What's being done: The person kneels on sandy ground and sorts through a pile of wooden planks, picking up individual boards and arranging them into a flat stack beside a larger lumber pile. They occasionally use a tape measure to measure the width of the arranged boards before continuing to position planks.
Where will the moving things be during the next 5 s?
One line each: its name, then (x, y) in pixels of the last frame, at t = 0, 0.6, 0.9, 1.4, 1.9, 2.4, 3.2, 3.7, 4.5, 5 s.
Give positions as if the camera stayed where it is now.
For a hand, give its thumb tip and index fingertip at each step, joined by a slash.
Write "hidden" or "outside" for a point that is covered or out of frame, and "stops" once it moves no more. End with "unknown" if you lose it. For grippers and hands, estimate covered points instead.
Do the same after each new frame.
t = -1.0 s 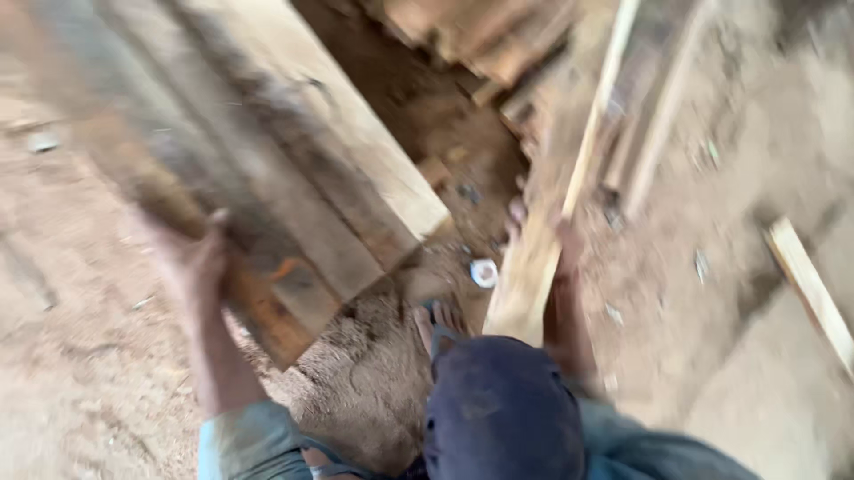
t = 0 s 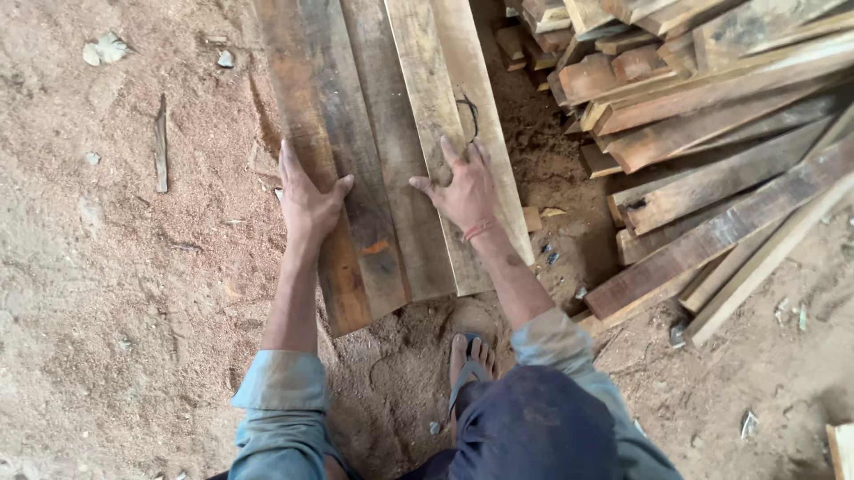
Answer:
pale plank with grey stains: (434, 120) (424, 133) (419, 139) (431, 134) stops
dark reddish-brown plank: (727, 224) (727, 224) (727, 224) (698, 275) (749, 337) (743, 323) (764, 199) stops
left hand: (351, 180)/(275, 138) (327, 184)/(289, 174) (316, 196)/(278, 154) (300, 200)/(256, 148) (324, 202)/(293, 152) (302, 195)/(260, 142) (327, 182)/(270, 137) (337, 185)/(272, 142) (355, 193)/(280, 149) (356, 194)/(280, 151)
right hand: (401, 178)/(439, 126) (432, 314)/(460, 243) (420, 316)/(451, 242) (625, 285)/(707, 278) (718, 379)/(688, 339) (647, 356)/(703, 347) (743, 271)/(747, 294) (702, 249)/(758, 277) unknown

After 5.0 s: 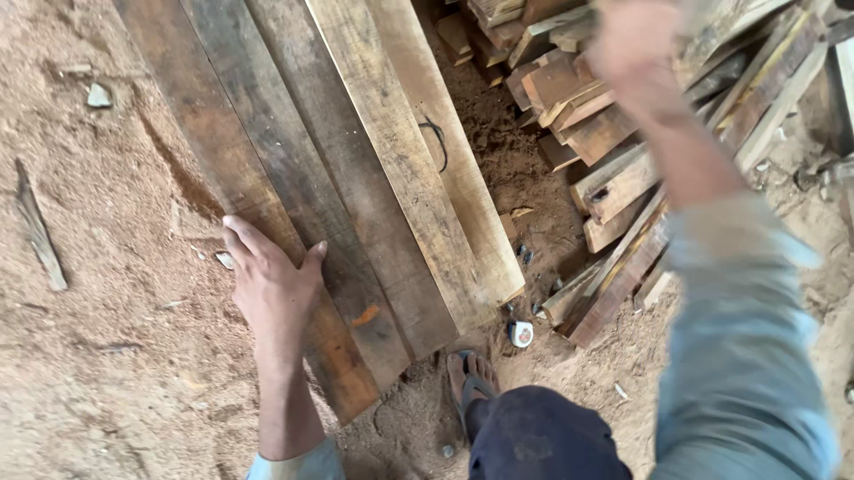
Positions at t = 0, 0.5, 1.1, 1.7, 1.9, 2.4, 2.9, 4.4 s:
pale yellowish plank with dark spots: (654, 33) (684, 129) (716, 163) (755, 261) (725, 278) (600, 165) (454, 157) (474, 221)
left hand: (324, 248)/(220, 217) (313, 241)/(208, 210) (291, 242)/(187, 205) (291, 235)/(185, 198) (297, 231)/(193, 196) (307, 223)/(197, 192) (312, 228)/(206, 197) (263, 255)/(207, 223)
right hand: (598, 36)/(603, 30) (627, 260)/(629, 249) (675, 215)/(685, 185) (808, 268)/(758, 219) (704, 310)/(719, 264) (580, 331)/(597, 277) (440, 228)/(459, 152) (499, 329)/(522, 271)

